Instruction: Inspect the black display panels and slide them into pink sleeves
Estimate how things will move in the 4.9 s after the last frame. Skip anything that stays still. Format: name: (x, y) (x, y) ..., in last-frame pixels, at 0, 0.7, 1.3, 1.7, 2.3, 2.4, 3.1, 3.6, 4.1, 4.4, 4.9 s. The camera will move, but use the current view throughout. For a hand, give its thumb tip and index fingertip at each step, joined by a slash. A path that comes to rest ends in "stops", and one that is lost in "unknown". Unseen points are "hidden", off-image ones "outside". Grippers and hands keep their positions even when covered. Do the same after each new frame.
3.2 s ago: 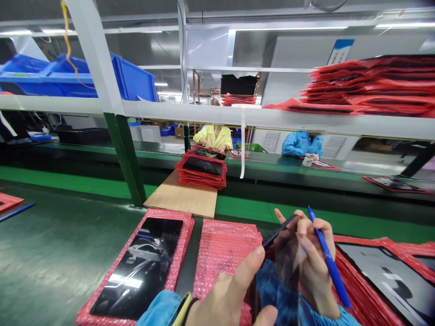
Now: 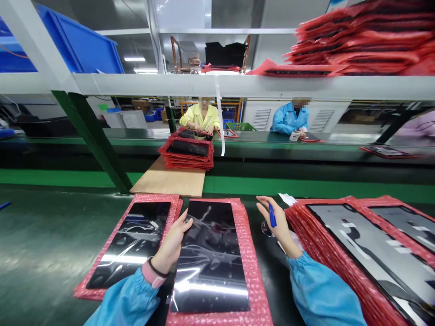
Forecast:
black display panel: (211, 254) (210, 255) (212, 251) (182, 242) (124, 241) (126, 241) (129, 237) stops
black display panel: hidden hidden hidden (221, 257) (221, 257) (221, 257) (221, 257) (219, 252) (222, 211) (219, 208) (220, 207)
pink bubble-wrap sleeve: (245, 258) (245, 258) (246, 256) (216, 253) (156, 246) (158, 245) (97, 286) stops
blue pen: (272, 216) (284, 222) (257, 269) (274, 270) (277, 274) (265, 263) (258, 270) (284, 265) (309, 237) (306, 231) (296, 223)
left hand: (196, 218)/(194, 208) (191, 227)/(186, 219) (197, 229)/(191, 231) (174, 222)/(174, 212) (124, 221)/(131, 219) (124, 221)/(127, 217) (192, 243)/(190, 236) (210, 235)/(208, 218) (200, 187)/(199, 175) stops
right hand: (259, 202)/(261, 199) (269, 209)/(266, 209) (243, 248)/(238, 240) (253, 243)/(248, 236) (250, 242)/(237, 238) (250, 241)/(234, 238) (227, 265)/(242, 278) (248, 245)/(248, 263) (262, 210)/(249, 206) (256, 208)/(248, 201) (251, 203)/(244, 200)

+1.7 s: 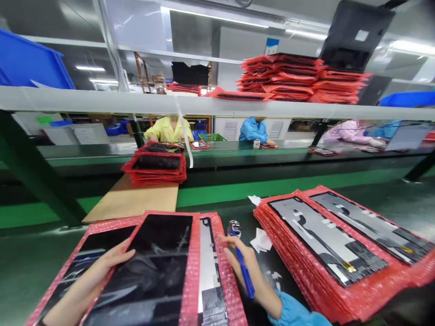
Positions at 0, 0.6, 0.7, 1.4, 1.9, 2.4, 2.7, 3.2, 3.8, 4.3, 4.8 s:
black display panel: (151, 267) (68, 288) (72, 288) (72, 278) stops
black display panel: (211, 272) (211, 272) (211, 272) (211, 272) (195, 268) (194, 223) (192, 221) (193, 220) (200, 213) (208, 209) (201, 210)
pink bubble-wrap sleeve: (190, 270) (114, 284) (118, 282) outside stops
blue pen: (244, 270) (245, 272) (235, 266) (230, 274) (249, 262) (260, 230) (258, 225) (254, 220) (246, 213) (251, 231) hidden
left hand: (140, 246)/(141, 236) (69, 262)/(81, 256) (70, 262)/(75, 256) (161, 266)/(160, 259) (181, 252)/(180, 233) (164, 202)/(164, 189) (163, 200)/(162, 188) (164, 199)/(164, 187) (184, 225)/(200, 214) (170, 222)/(173, 219) (134, 197)/(137, 195)
right hand: (225, 248)/(220, 243) (221, 248)/(210, 248) (220, 247)/(206, 248) (201, 279)/(216, 288) (217, 252)/(220, 270) (224, 214)/(214, 213) (220, 213)/(213, 208) (218, 209)/(211, 207) (228, 199)/(207, 207) (233, 221)/(217, 204) unknown

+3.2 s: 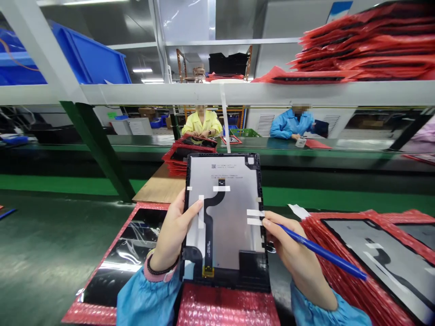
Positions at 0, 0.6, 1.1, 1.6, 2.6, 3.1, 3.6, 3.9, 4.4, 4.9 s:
black display panel: (225, 220) (233, 215) (243, 213) (235, 212) (199, 222) (214, 241) (213, 249) (213, 245) (209, 243) (237, 247)
blue pen: (316, 247) (310, 237) (318, 266) hidden hidden (330, 298) (294, 300) (271, 285) (289, 290) (336, 293)
left hand: (204, 197)/(202, 184) (221, 229)/(241, 222) (209, 225)/(214, 223) (175, 190)/(177, 189) (155, 191)/(155, 193) (162, 199)/(172, 208) (160, 205)/(174, 214) (163, 210)/(176, 219) (169, 235)/(174, 241) (191, 245)/(182, 235)
right hand: (261, 219)/(252, 215) (284, 214)/(250, 214) (292, 245)/(261, 213) unknown

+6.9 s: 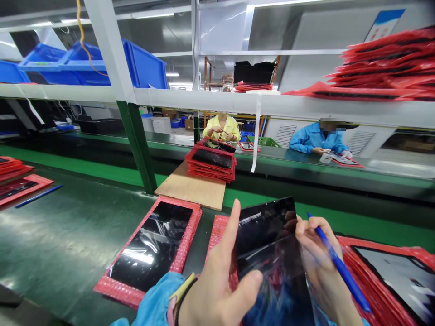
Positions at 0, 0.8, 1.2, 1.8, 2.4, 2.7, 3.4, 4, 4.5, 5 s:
black display panel: (272, 267) (264, 270) (266, 268) (265, 279) (241, 289) (240, 291) (231, 283) (165, 249) (152, 243) (157, 242)
pink bubble-wrap sleeve: (217, 235) (217, 235) (217, 235) (217, 235) (217, 235) (217, 235) (287, 289) (200, 263) (180, 256) (187, 253)
blue pen: (338, 264) (354, 261) (347, 265) (340, 276) (316, 266) (323, 289) (297, 325) (323, 323) outside (299, 322)
left hand: (259, 274)/(237, 205) (230, 225)/(222, 190) (228, 220)/(227, 187) (243, 229)/(231, 192) (230, 227)/(218, 208) (219, 232)/(212, 216) unknown
right hand: (295, 231)/(310, 229) (307, 231)/(315, 229) (296, 234)/(310, 225) (299, 237)/(308, 220) (298, 249)/(295, 245) (298, 260)/(298, 249) (272, 304)/(266, 295) (295, 299)/(285, 288) (273, 288)/(268, 299) (260, 304)/outside

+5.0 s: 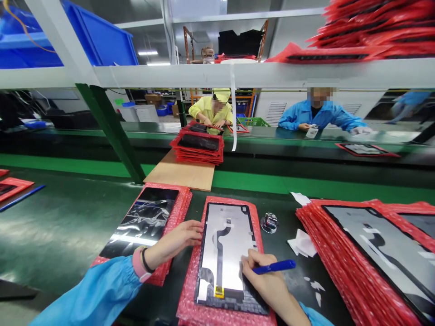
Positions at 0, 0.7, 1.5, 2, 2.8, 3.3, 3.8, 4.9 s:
black display panel: (230, 255) (233, 252) (237, 209) (233, 199) (247, 198) (260, 195) (234, 190) (212, 200)
blue pen: (272, 267) (288, 267) (330, 247) (324, 230) (314, 235) (338, 252) (308, 242) (321, 261)
left hand: (204, 238)/(205, 228) (224, 245)/(225, 218) (219, 188)/(214, 176) (215, 179)/(213, 170) (257, 252)/(262, 249) (206, 185)/(206, 188) (180, 174)/(182, 172) (164, 172)/(162, 177)
right hand: (241, 259)/(258, 273) (249, 248)/(253, 261) (278, 213)/(269, 208) (269, 201)/(260, 204) (289, 215)/(266, 188) (312, 229)/(291, 211) (273, 224)/(268, 195) (263, 235)/(252, 228)

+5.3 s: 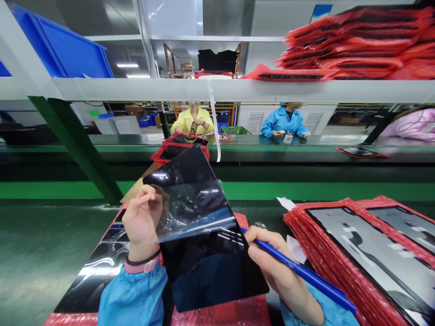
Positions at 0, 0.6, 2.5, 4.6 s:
black display panel: (200, 234) (210, 248) (249, 253) (244, 259)
blue pen: (302, 273) (278, 286) (309, 242) (304, 226)
left hand: (150, 196)/(146, 205) (156, 204)/(172, 220) (225, 290)/(190, 221) (200, 205)/(205, 193)
right hand: (249, 245)/(247, 254) (230, 269)/(229, 226) (276, 216)/(290, 214) (265, 204)/(272, 200)

